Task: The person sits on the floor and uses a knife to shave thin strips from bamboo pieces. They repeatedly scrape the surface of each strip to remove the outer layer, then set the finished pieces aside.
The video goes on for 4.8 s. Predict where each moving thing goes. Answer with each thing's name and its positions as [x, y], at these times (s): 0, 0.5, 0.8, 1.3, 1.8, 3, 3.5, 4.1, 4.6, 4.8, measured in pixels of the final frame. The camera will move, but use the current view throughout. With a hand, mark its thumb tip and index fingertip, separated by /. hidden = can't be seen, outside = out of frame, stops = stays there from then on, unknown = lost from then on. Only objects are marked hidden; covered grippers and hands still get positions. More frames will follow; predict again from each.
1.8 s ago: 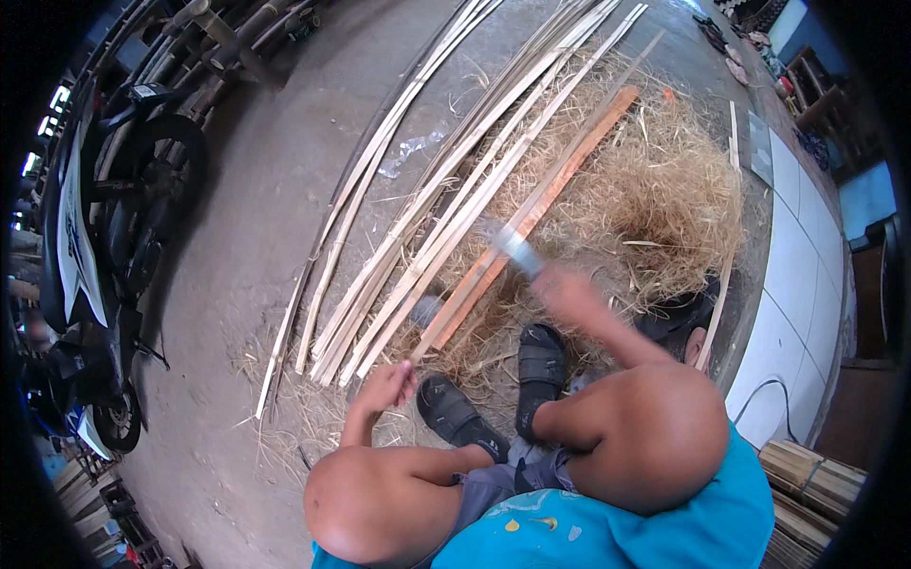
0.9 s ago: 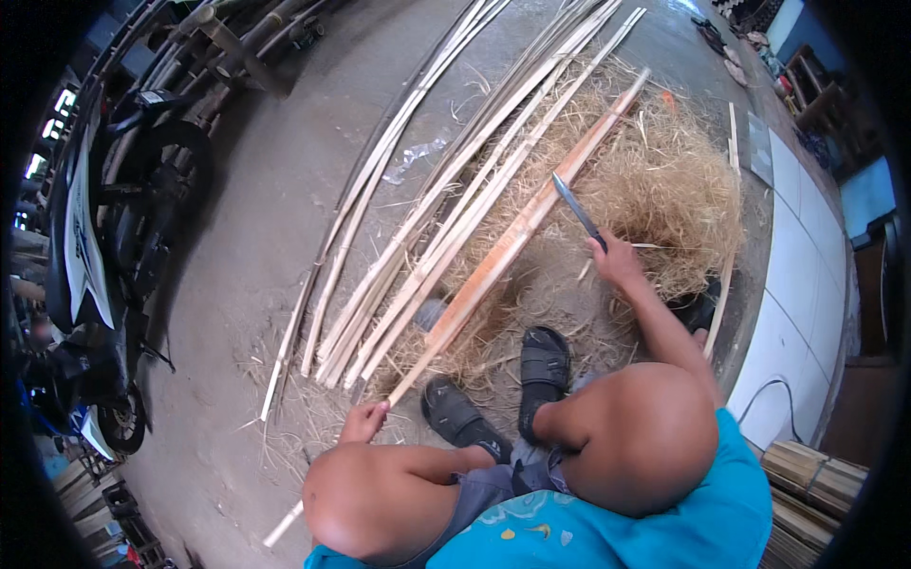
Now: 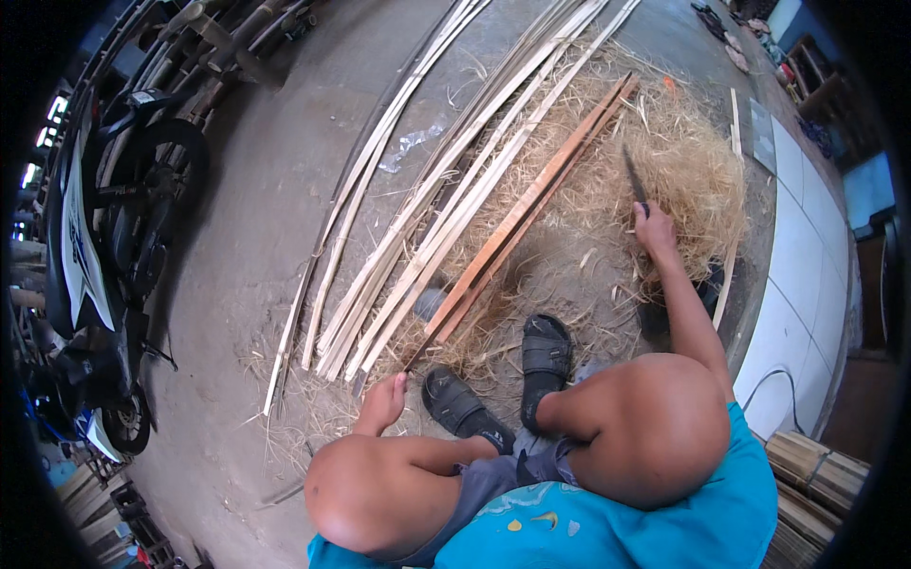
knife with black handle: [638, 186] [577, 185] [511, 265] [533, 245] [509, 264] [582, 194] [470, 332] [467, 344] [648, 173] [483, 296]
bamboo strip with dark back: [477, 284] [468, 288] [453, 292] [456, 310] [453, 318] [428, 364] [431, 345] [430, 347] [400, 382] [420, 368]
left hand: [404, 376]/[404, 386] [408, 378]/[406, 386] [411, 367]/[404, 369] [403, 385]/[405, 407] [421, 370]/[422, 394] [419, 373]/[416, 377] [421, 359]/[419, 373] [432, 355]/[423, 359] [397, 386]/[394, 395] [423, 361]/[425, 392]
right hand: [629, 210]/[636, 208] [588, 218]/[592, 217] [536, 297]/[534, 278] [541, 285]/[543, 273] [535, 287]/[536, 271] [594, 221]/[602, 214] [513, 350]/[514, 332] [507, 351]/[507, 332] [638, 196]/[645, 195] [520, 321]/[523, 308]

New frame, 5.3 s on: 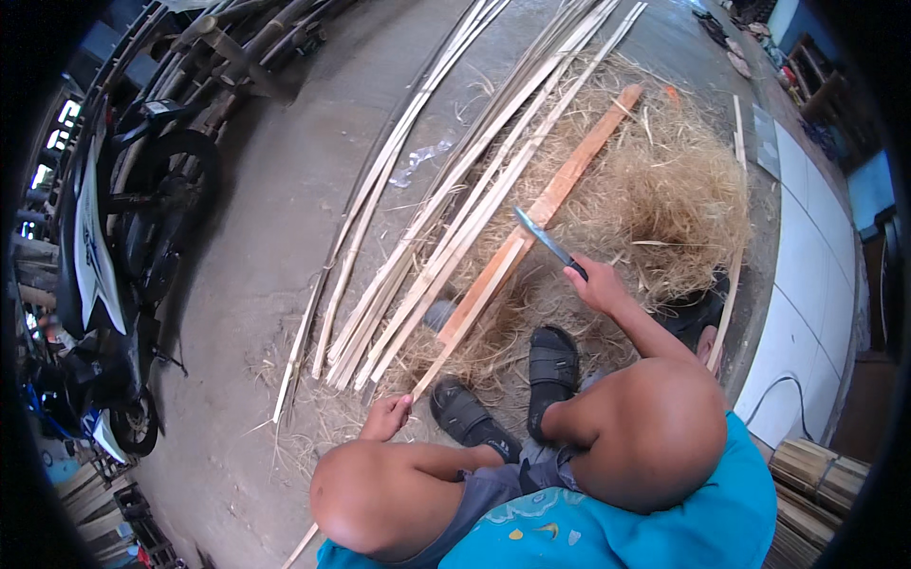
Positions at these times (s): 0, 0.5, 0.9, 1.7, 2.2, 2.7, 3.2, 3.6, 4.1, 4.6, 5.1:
knife with black handle: [552, 246] [556, 251] [551, 265] [458, 341] [503, 259] [491, 303] [465, 374] [561, 253] [523, 269] [480, 342] [545, 252]
bamboo strip with dark back: [413, 397] [308, 531] stops
wide pale bamboo strip: [487, 208] [487, 208] [508, 177] [543, 187] [549, 191] [546, 193] [545, 191] [554, 204] stops
left hand: [410, 396]/[410, 415] [337, 436]/[331, 435] [445, 257]/[435, 252] [546, 190]/[542, 197] [555, 191]/[554, 194] [555, 189]/[556, 195] [549, 187]/[550, 194] [399, 318]/[383, 327] [428, 352]/[436, 366] [440, 357]/[432, 362] [438, 355]/[439, 369]
right hand: [568, 271]/[573, 258] [565, 280]/[569, 269] [544, 301]/[537, 298] [534, 369]/[526, 359] [539, 313]/[537, 315] [535, 357]/[537, 347] [517, 390]/[514, 373] [590, 298]/[589, 266] [543, 305]/[543, 284] [529, 346]/[526, 325] [560, 295]/[562, 281]

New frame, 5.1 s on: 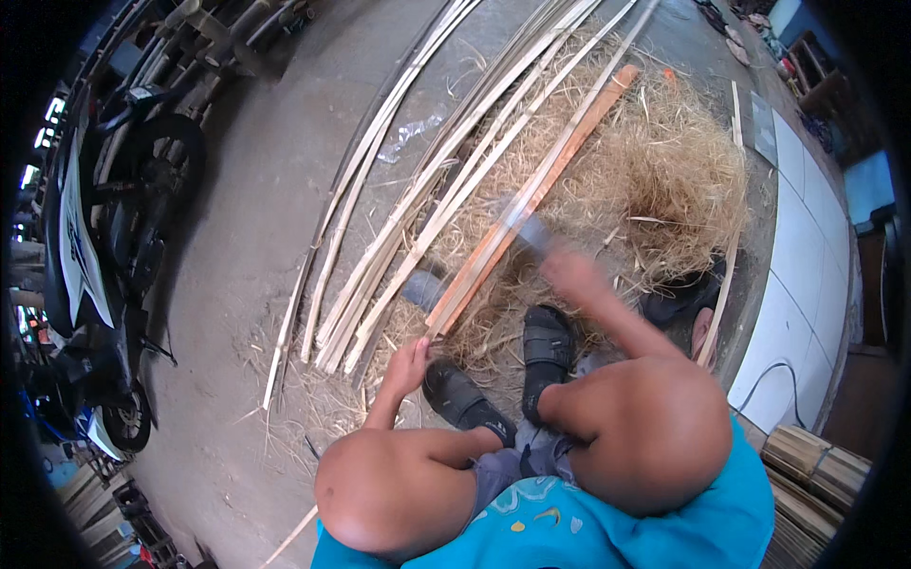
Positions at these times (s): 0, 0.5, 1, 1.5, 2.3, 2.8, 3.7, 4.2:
knife with black handle: [532, 232] [485, 282] [541, 207] [567, 207] [559, 223] [497, 267] [565, 198] [555, 207]
wide pale bamboo strip: [538, 178] [513, 193] [495, 223] [520, 222] [519, 228] [497, 229] [493, 240] [499, 241]
left hand: [425, 339]/[426, 354] [423, 335]/[434, 350] [393, 388]/[400, 403] [426, 355]/[417, 361] [391, 387]/[389, 407] [415, 361]/[405, 365] [397, 380]/[393, 395] [417, 358]/[410, 362]
right hand: [549, 276]/[550, 261] [520, 304]/[520, 280] [556, 240]/[561, 223] [580, 235]/[586, 221] [578, 253]/[582, 239] [525, 291]/[522, 274] [578, 234]/[582, 226] [575, 238]/[577, 224]

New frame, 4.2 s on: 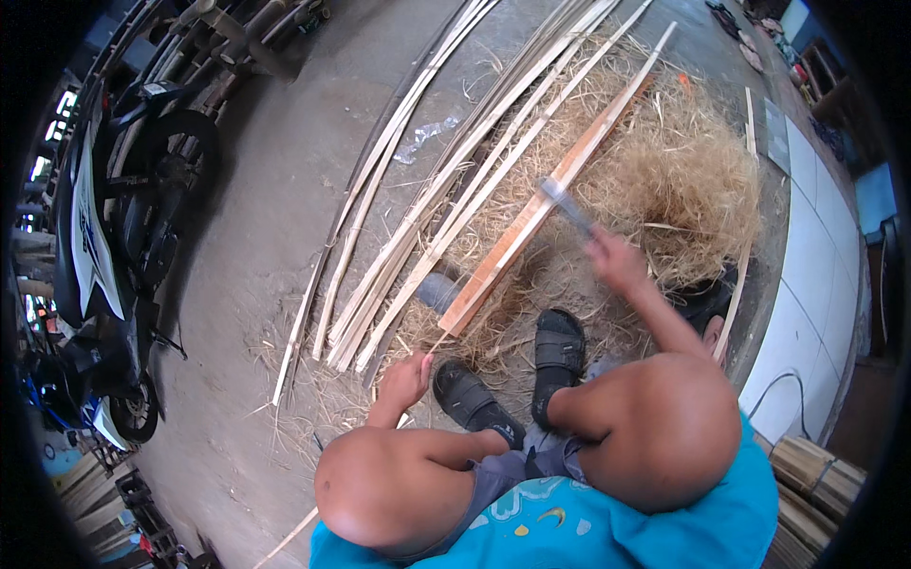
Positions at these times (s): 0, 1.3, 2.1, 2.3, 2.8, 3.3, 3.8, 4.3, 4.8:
knife with black handle: [572, 212] [520, 253] [520, 258] [618, 169] [613, 176] [499, 277] [625, 186] [628, 171] [645, 182]
wide pale bamboo strip: [515, 245] [493, 264] [484, 270] [477, 268] [480, 269] [476, 276] [468, 306] [452, 322] [452, 312]
left hand: [430, 358]/[423, 362] [412, 370]/[414, 390] [413, 372]/[416, 387] [400, 390]/[401, 400] [426, 357]/[428, 371] [433, 341]/[436, 362] [419, 369]/[419, 391] [416, 387]/[410, 394] [412, 373]/[411, 385]
right hand: [591, 244]/[594, 230] [549, 283]/[545, 265] [572, 247]/[573, 239] [619, 201]/[622, 198] [621, 206]/[624, 201] [528, 300]/[527, 280] [627, 214]/[628, 211] [619, 193]/[624, 193] [634, 203]/[641, 202]

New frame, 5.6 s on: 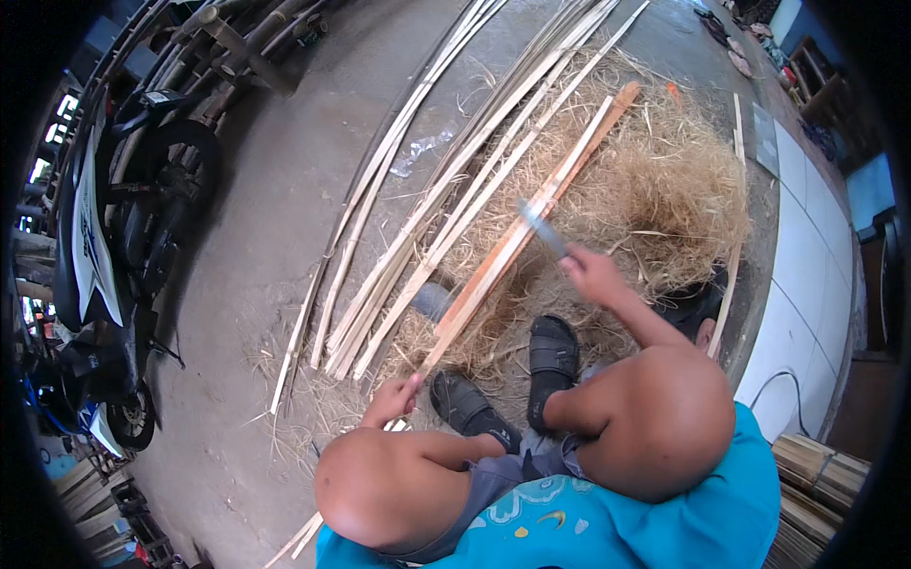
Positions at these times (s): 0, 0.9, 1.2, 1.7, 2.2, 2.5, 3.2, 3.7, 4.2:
knife with black handle: [549, 236] [552, 227] [539, 242] [622, 180] [626, 197] [465, 336] [482, 305] [564, 231] [515, 274]
wide pale bamboo strip: [448, 336] [434, 361] [431, 366] [405, 387] [422, 364] [439, 352] [432, 356] [414, 393] [417, 374]
left hand: [416, 378]/[417, 398] [408, 402]/[409, 416] [410, 397]/[412, 412] [386, 422]/[387, 440] [419, 375]/[417, 384] [439, 354]/[442, 374] [431, 355]/[434, 381] [409, 394]/[411, 412] [417, 375]/[419, 377]
right hand: [564, 278]/[564, 260] [569, 257]/[570, 242] [563, 271]/[562, 254] [623, 210]/[628, 202] [624, 229]/[631, 220] [514, 341]/[510, 325] [524, 321]/[521, 303] [577, 257]/[578, 241] [542, 305]/[543, 287]

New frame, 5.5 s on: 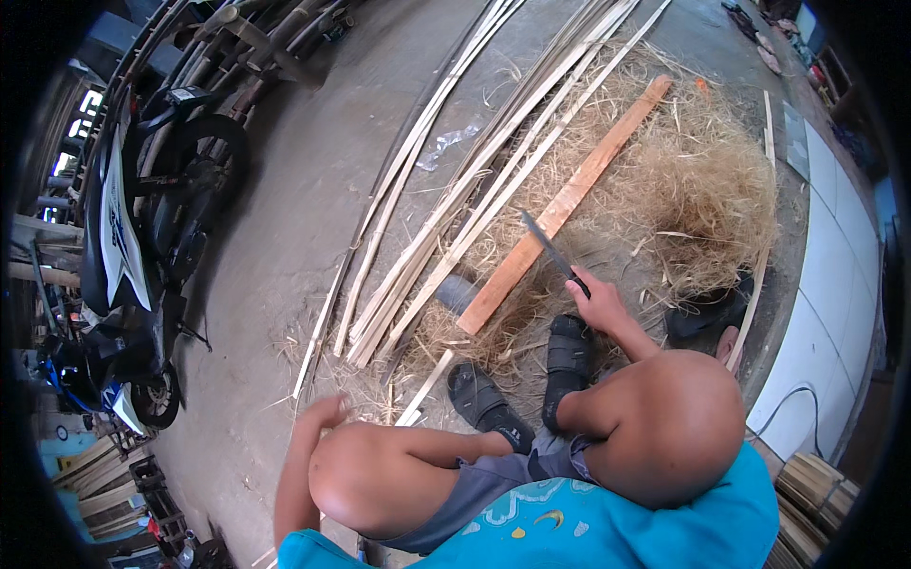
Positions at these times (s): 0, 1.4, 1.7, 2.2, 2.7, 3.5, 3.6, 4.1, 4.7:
knife with black handle: [557, 256] [551, 221] [542, 221] [540, 233] [520, 278] [500, 329] [506, 318] [573, 245] [600, 204]
narrow pale bamboo strip: [498, 203] [574, 171] [572, 173] [571, 171] [571, 170] [566, 176] [569, 175] [537, 204] [547, 206]
left hand: [353, 410]/[349, 404] [579, 185]/[581, 183] [591, 172]/[582, 180] [588, 172]/[579, 176] [586, 173]/[574, 172] [579, 174]/[579, 184] [580, 176]/[580, 184] [424, 332]/[411, 336] [456, 344]/[460, 351]
right hand: [570, 285]/[574, 268] [573, 295]/[575, 284] [555, 312]/[556, 302] [566, 298]/[565, 295] [568, 324]/[565, 323] [556, 346]/[555, 348] [560, 343]/[560, 345] [607, 284]/[604, 248] [598, 250]/[604, 244]

